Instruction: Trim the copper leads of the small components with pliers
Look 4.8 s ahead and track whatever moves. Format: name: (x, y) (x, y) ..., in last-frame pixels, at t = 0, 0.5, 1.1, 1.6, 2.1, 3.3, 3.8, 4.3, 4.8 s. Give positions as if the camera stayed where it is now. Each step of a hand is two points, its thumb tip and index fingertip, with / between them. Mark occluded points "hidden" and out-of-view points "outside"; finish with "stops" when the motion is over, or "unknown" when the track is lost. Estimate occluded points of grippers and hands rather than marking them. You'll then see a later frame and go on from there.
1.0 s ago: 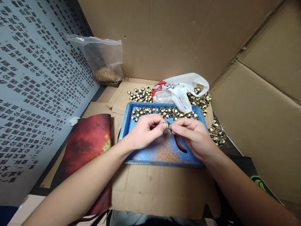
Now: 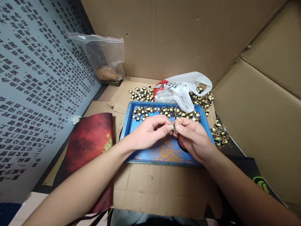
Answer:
left hand: (179, 128)/(172, 136) (175, 125)/(166, 136) (173, 127)/(163, 136) (172, 135)/(161, 138) (172, 130)/(159, 134) (171, 132)/(159, 135) (171, 127)/(163, 135) (172, 125)/(167, 135) (171, 130)/(164, 139)
right hand: (176, 126)/(177, 131) (173, 126)/(175, 131) (178, 128)/(176, 131) (175, 128)/(169, 127) (173, 130)/(172, 128) (173, 130)/(170, 125) (174, 131)/(171, 131) (176, 129)/(174, 130) (176, 127)/(174, 128)

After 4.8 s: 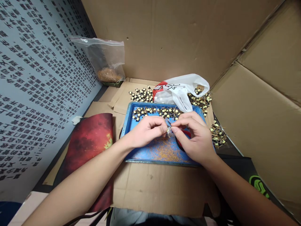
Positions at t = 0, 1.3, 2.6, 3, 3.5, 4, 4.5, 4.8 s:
small yellow and black component with copper leads: (169, 129) (169, 130) (171, 131) (171, 130) (168, 127) (169, 130) (171, 122) (172, 123)
left hand: (170, 129)/(162, 138) (171, 132)/(161, 138) (175, 133)/(165, 139) (175, 132)/(166, 139) (174, 127)/(159, 134) (171, 135)/(159, 137) (173, 125)/(168, 133) (175, 126)/(167, 137)
right hand: (175, 127)/(173, 127) (170, 133)/(171, 131) (172, 133)/(171, 131) (171, 132)/(171, 131) (165, 136)/(166, 122) (170, 121)/(173, 127) (171, 127)/(171, 119) (173, 125)/(170, 124)

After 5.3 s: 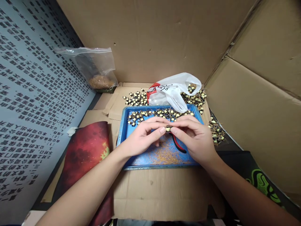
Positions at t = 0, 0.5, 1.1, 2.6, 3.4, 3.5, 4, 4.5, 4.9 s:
red and black pliers: (175, 138) (175, 138) (175, 138) (175, 132) (185, 131) (186, 132) (205, 132) (180, 144) (185, 124)
small yellow and black component with copper leads: (168, 129) (164, 127) (167, 129) (161, 123) (161, 121) (160, 121) (165, 125) (161, 122) (159, 120)
left hand: (168, 131)/(172, 135) (170, 133)/(164, 129) (169, 133)/(167, 126) (163, 122)/(160, 127) (162, 121)/(161, 124) (162, 121)/(161, 125) (167, 127)/(165, 132) (162, 123)/(161, 128) (160, 121)/(159, 127)
right hand: (171, 129)/(169, 127) (176, 131)/(170, 121) (170, 132)/(169, 130) (171, 137)/(177, 131) (183, 118)/(180, 128) (182, 118)/(180, 129) (194, 120)/(196, 115) (171, 141)/(169, 141) (175, 134)/(175, 126)

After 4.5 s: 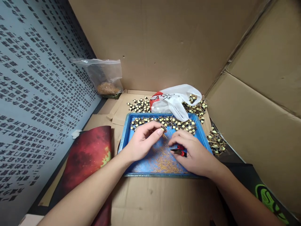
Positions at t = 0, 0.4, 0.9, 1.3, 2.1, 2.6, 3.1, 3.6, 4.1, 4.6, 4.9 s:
red and black pliers: (182, 151) (187, 132) (180, 139) (181, 139) (181, 140) (181, 139) (181, 139) (180, 141) (179, 138) stops
left hand: (164, 130)/(164, 134) (163, 128)/(162, 133) (164, 131)/(165, 132) (165, 131)/(165, 134) (166, 133)/(169, 133) (164, 132)/(168, 131) (164, 134)/(167, 132) (166, 136)/(165, 140) (165, 131)/(165, 135) (166, 135)/(164, 140) (164, 130)/(163, 135)
right hand: (172, 148)/(171, 148) (177, 141)/(177, 133) (174, 142)/(169, 141) (175, 142)/(169, 140) (176, 142)/(172, 145) (176, 141)/(177, 149) (175, 140)/(175, 147) (176, 142)/(173, 149) (176, 138)/(172, 144) (176, 141)/(173, 150) (176, 139)/(172, 143)

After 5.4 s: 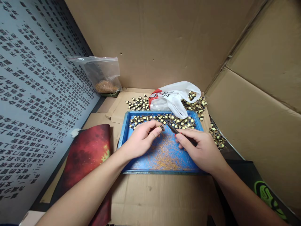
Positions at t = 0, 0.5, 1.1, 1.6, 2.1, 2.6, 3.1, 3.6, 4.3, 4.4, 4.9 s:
small yellow and black component with copper leads: (162, 127) (163, 131) (163, 130) (164, 128) (163, 129) (162, 127) (162, 131) (168, 136) (158, 124) stops
left hand: (163, 129)/(161, 134) (164, 134)/(164, 134) (165, 133)/(164, 137) (163, 128)/(163, 133) (164, 130)/(165, 133) (165, 129)/(164, 134) (168, 132)/(164, 129) (171, 142)/(176, 135) (163, 126)/(158, 126) stops
right hand: (177, 135)/(171, 136) (174, 138)/(168, 140) (175, 139)/(174, 149) (177, 134)/(175, 141) (175, 136)/(178, 151) (174, 137)/(172, 141) (168, 139)/(166, 134) (172, 135)/(174, 141) (176, 135)/(172, 128) stops

